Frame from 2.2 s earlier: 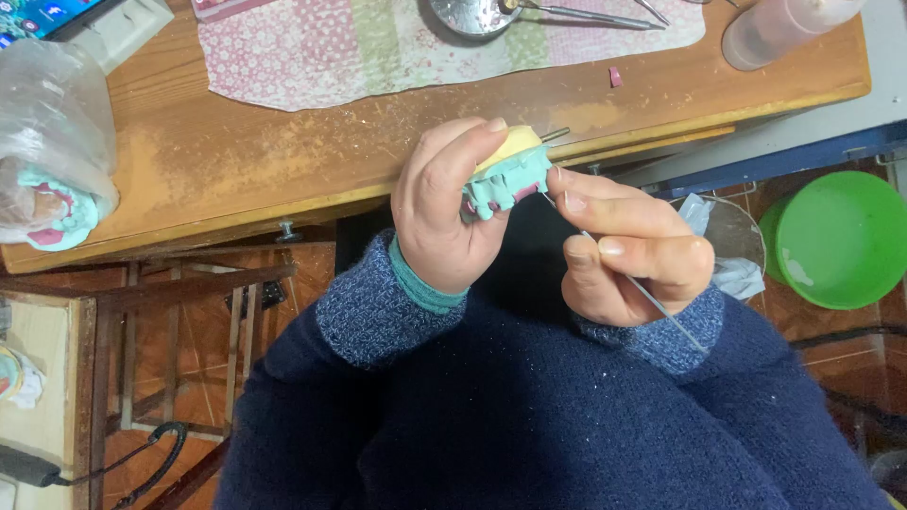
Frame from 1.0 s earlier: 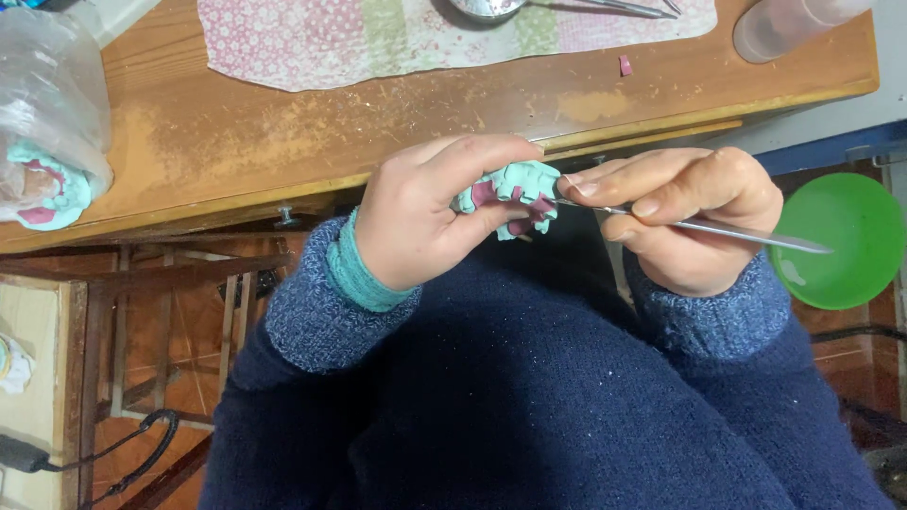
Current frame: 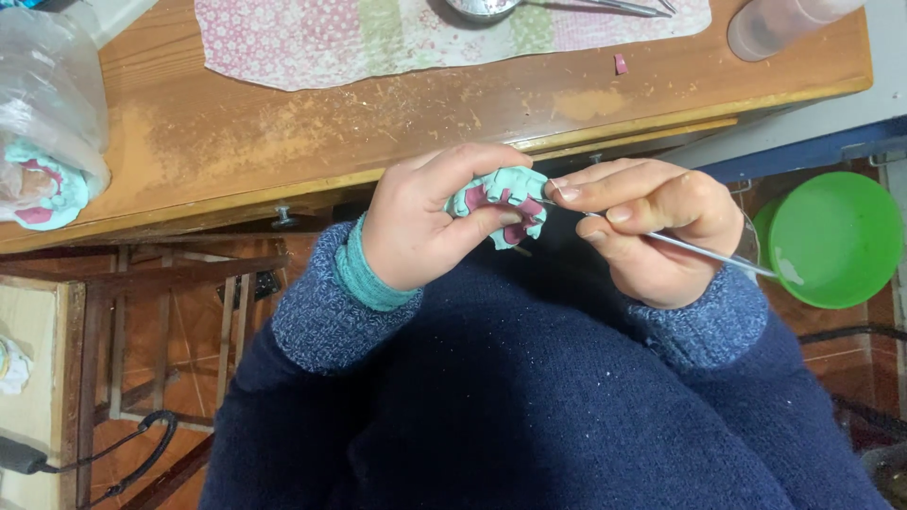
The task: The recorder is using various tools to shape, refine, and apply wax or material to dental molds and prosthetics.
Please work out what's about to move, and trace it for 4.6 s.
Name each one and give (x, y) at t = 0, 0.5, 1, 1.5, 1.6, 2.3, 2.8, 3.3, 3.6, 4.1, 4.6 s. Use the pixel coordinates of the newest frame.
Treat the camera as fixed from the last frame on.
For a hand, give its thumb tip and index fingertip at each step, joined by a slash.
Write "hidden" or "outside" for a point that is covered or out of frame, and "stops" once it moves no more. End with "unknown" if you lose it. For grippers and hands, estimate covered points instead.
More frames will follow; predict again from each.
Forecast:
teal dental cast with pink wax plate: (505, 201) (503, 197) (280, 159) (298, 149) (323, 147) (495, 181) (522, 176) (520, 165) (518, 165) (513, 180) (537, 176)
flat steel scalpel: (663, 238) (660, 241) (614, 159) (698, 212) (710, 220) (776, 262) (836, 110) (668, 237) (654, 237) (807, 146) (845, 221)
translucent plastic torch bottle: (782, 21) (782, 21) (782, 21) (782, 21) (782, 21) (782, 21) (876, 42) (636, 202) (603, 202) (809, 62) (851, 38)
left hand: (515, 213)/(522, 160) (511, 209)/(514, 159) (292, 161)/(252, 125) (303, 152)/(263, 112) (326, 149)/(289, 103) (491, 191)/(500, 141) (522, 179)/(540, 120) (506, 134)/(536, 99) (497, 124)/(531, 91) (517, 175)/(540, 134) (548, 176)/(555, 140)
right hand: (582, 224)/(629, 219) (584, 222)/(631, 217) (586, 136)/(614, 123) (413, 197)/(419, 183) (475, 207)/(479, 201) (761, 244)/(788, 261) (790, 65)/(872, 75) (598, 239)/(678, 200) (576, 234)/(649, 207) (752, 98)/(824, 114) (883, 214)/(882, 121)

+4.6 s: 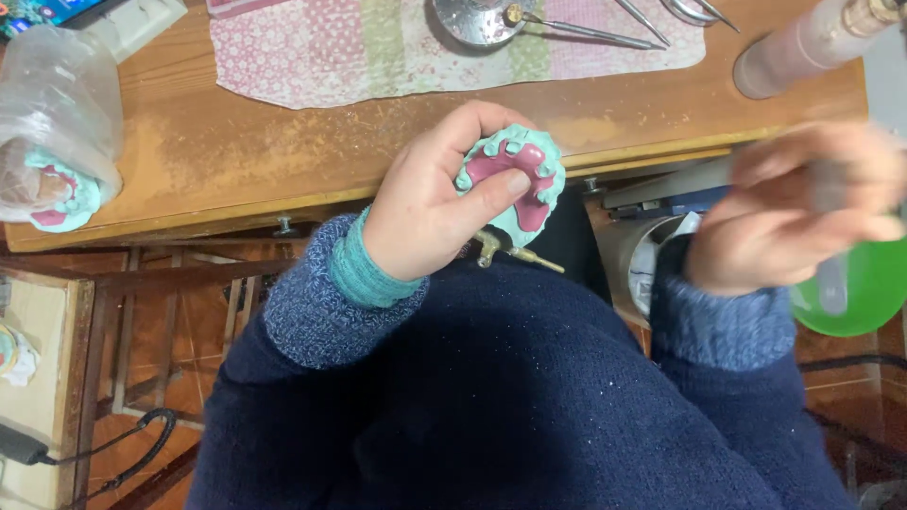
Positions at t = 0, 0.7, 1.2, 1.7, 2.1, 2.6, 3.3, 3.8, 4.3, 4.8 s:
teal dental cast with pink wax plate: (513, 181) (522, 207) (519, 204) (520, 204) (514, 194) (444, 121) (393, 118) (395, 148) (439, 151) (470, 138)
flat steel scalpel: (829, 227) (670, 283) (658, 283) (655, 286) (687, 279) (670, 229) (874, 137) (846, 110) (768, 113) (684, 117)
translucent plastic torch bottle: (808, 48) (808, 48) (808, 48) (808, 48) (808, 48) (808, 48) (901, 40) (853, 46) hidden hidden
left hand: (523, 181)/(531, 145) (520, 206)/(543, 162) (515, 208)/(532, 167) (521, 206)/(537, 166) (516, 202)/(521, 156) (452, 124)/(434, 79) (434, 111)/(421, 56) (440, 136)/(410, 71) (386, 171)/(353, 130) (473, 187)/(396, 130)
right hand: (866, 220)/(865, 124) (595, 249)/(647, 240) (580, 243)/(619, 242) (580, 242)/(628, 246) (631, 231)/(679, 218) (661, 220)/(636, 184) (825, 87)/outside (798, 82)/(884, 75) (772, 196)/(759, 206) (712, 141)/(713, 151)

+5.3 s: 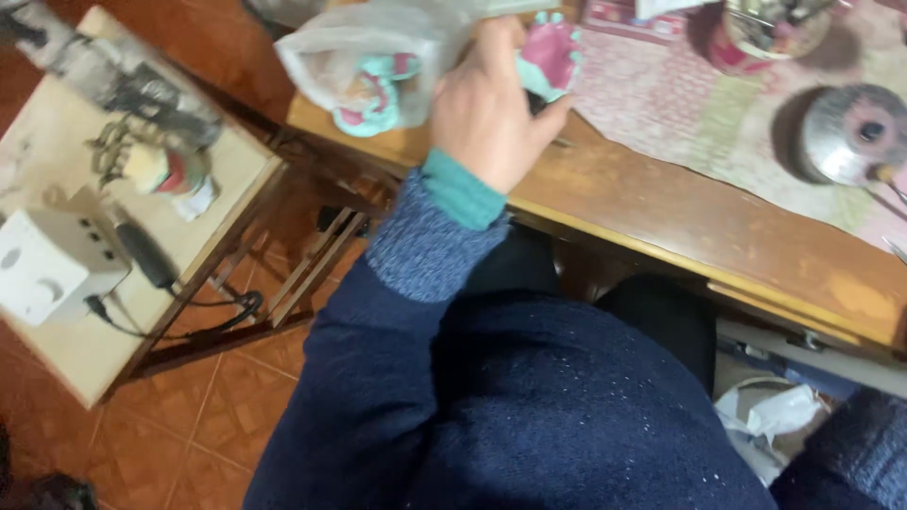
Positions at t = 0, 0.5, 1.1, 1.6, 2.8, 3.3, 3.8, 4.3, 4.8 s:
teal dental cast with pink wax plate: (548, 57) (485, 23) stops
brass articulator with upper and lower casts: (153, 166) (153, 166) (153, 166) (157, 153) (681, 139) (706, 118) (687, 127) (701, 174) (847, 337)
pink wax upper denture: (173, 171) (173, 171) (173, 171) (184, 159) (667, 174) (842, 219) (835, 245) stops
pink lower partial denture: hidden hidden hidden hidden hidden (661, 167) (631, 162) (647, 215) (729, 370)
left hand: (567, 97)/(515, 37) (497, 216)/(479, 205) (287, 268)/(288, 276) (224, 161)/(125, 138) (666, 193)/(640, 74) (679, 189)/(651, 38) (643, 112)/(648, 58) (670, 126)/(651, 88) (775, 265)/(832, 209)

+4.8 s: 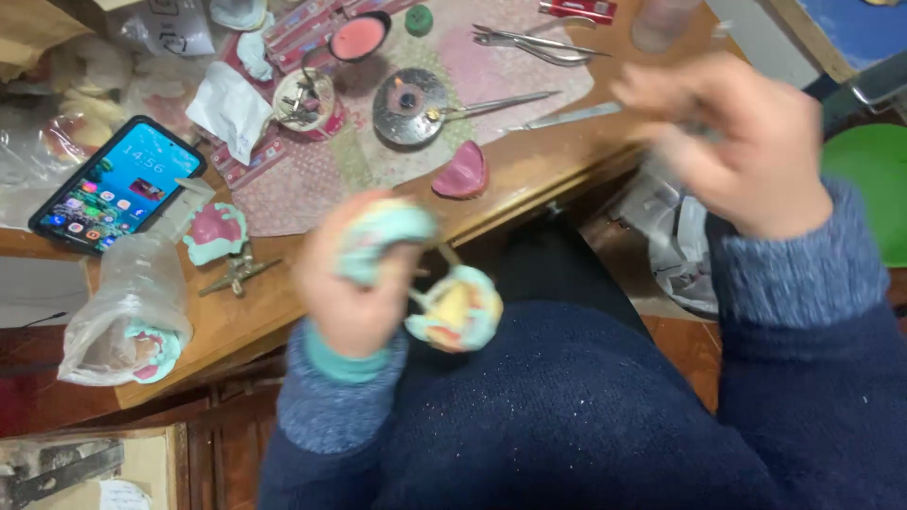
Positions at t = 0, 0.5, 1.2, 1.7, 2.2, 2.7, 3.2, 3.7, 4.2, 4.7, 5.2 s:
brass articulator with upper and lower casts: (422, 272) (772, 296) (876, 292) (852, 291) (838, 294) (845, 295) (837, 298) (845, 302) (836, 303) (849, 295) (848, 299)
double-ended steel wax carver: (657, 165) outside outside outside outside outside outside outside outside outside outside
pink lower partial denture: (456, 323) (720, 347) (793, 337) (771, 337) (762, 338) (764, 339) (759, 340) (758, 341) (760, 350) (778, 339) (784, 338)
left hand: (408, 242)/(381, 196) (747, 273)/(776, 227) (803, 284)/(876, 233) (783, 287)/(848, 235) (771, 286)/(832, 232) (778, 284)/(835, 236) (773, 285)/(825, 241) (780, 286)/(833, 247) (782, 288)/(821, 249) (801, 286)/(842, 249) (795, 287)/(840, 249)
right hand: (631, 145)/(646, 100) outside (856, 313)/outside (846, 304)/outside (862, 300)/outside (853, 302)/(905, 327) (862, 303)/(906, 325) (862, 316)/(905, 336) (848, 301)/(894, 326) outside (867, 289)/(904, 305)

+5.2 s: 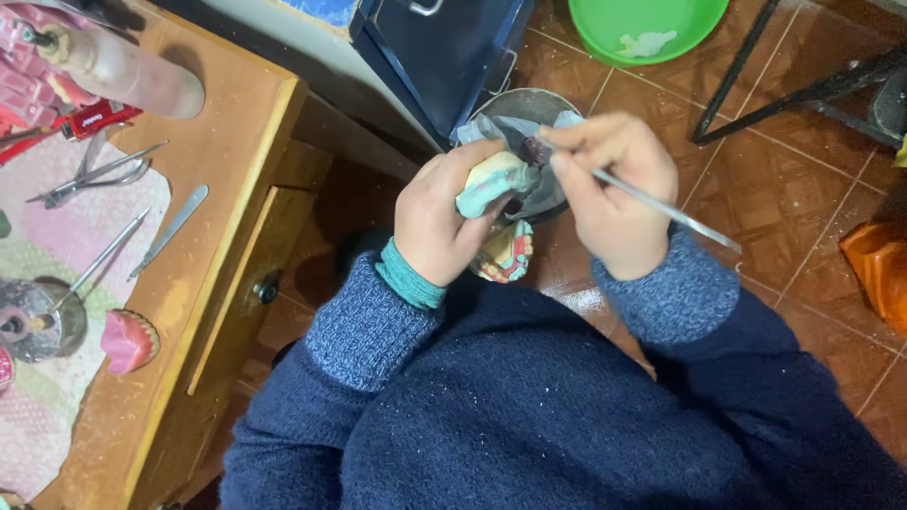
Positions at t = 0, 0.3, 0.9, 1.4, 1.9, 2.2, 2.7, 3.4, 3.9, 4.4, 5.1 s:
brass articulator with upper and lower casts: (499, 215) (496, 220) (491, 247) (491, 242) (493, 230) (484, 222) (201, 374) (71, 435) (87, 407) (35, 463) (44, 456)
double-ended steel wax carver: (645, 198) (671, 185) (630, 240) (653, 203) (608, 257) (636, 192) (594, 80) (332, 276) (177, 396) (132, 418) (131, 405)
pink lower partial denture: (513, 258) (516, 267) (508, 304) (501, 298) (490, 288) (494, 278) (258, 391) (99, 450) (125, 429) (73, 484) (84, 467)
left hand: (504, 196)/(500, 145) (502, 197)/(495, 147) (506, 215)/(503, 169) (508, 208)/(498, 167) (487, 211)/(482, 157) (482, 200)/(469, 159) (168, 378)/(93, 379) (2, 449)/outside outside outside (81, 496)/(69, 482)
right hand: (561, 155)/(589, 157) (573, 155)/(603, 150) (526, 209)/(564, 203) (558, 173)/(598, 173) (519, 209)/(556, 216) (541, 161)/(569, 169) (558, 79)/(550, 91) (278, 295)/(301, 270) (147, 441)/(133, 427) (107, 460)/(74, 456) (96, 433)/(72, 443)

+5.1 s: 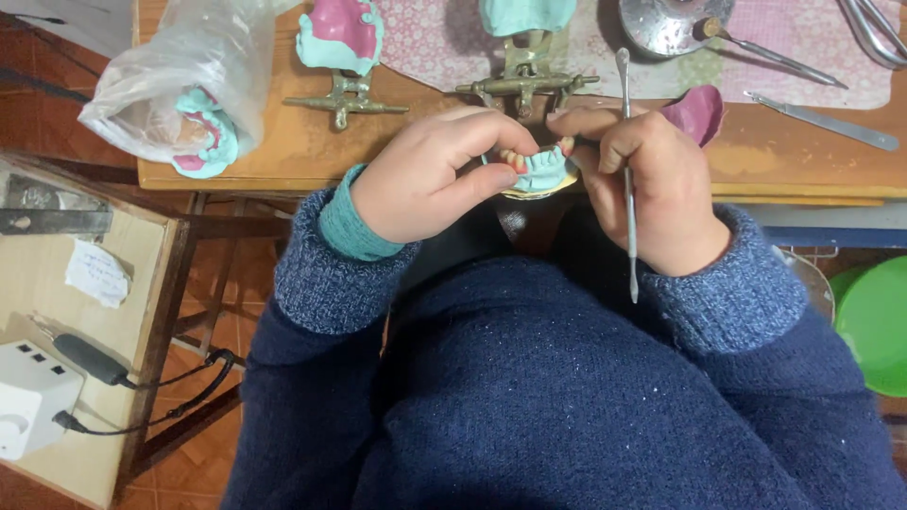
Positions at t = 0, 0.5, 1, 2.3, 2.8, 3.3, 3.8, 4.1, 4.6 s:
brass articulator with upper and lower casts: (529, 92) (538, 87) (554, 69) stops
double-ended steel wax carver: (629, 177) (628, 176) (783, 204) (862, 29) (878, 31) stops
pink lower partial denture: (536, 153) (544, 143) (590, 78) (803, 127) (903, 157) outside outside outside outside
left hand: (515, 176)/(528, 151) (515, 157)/(532, 140) (542, 93)/(565, 86) (760, 162)/(775, 136) (834, 201)/(851, 171) outside outside outside outside
right hand: (577, 146)/(615, 153) (587, 136)/(623, 149) (758, 149)/(798, 156) outside (903, 222)/outside outside outside outside outside

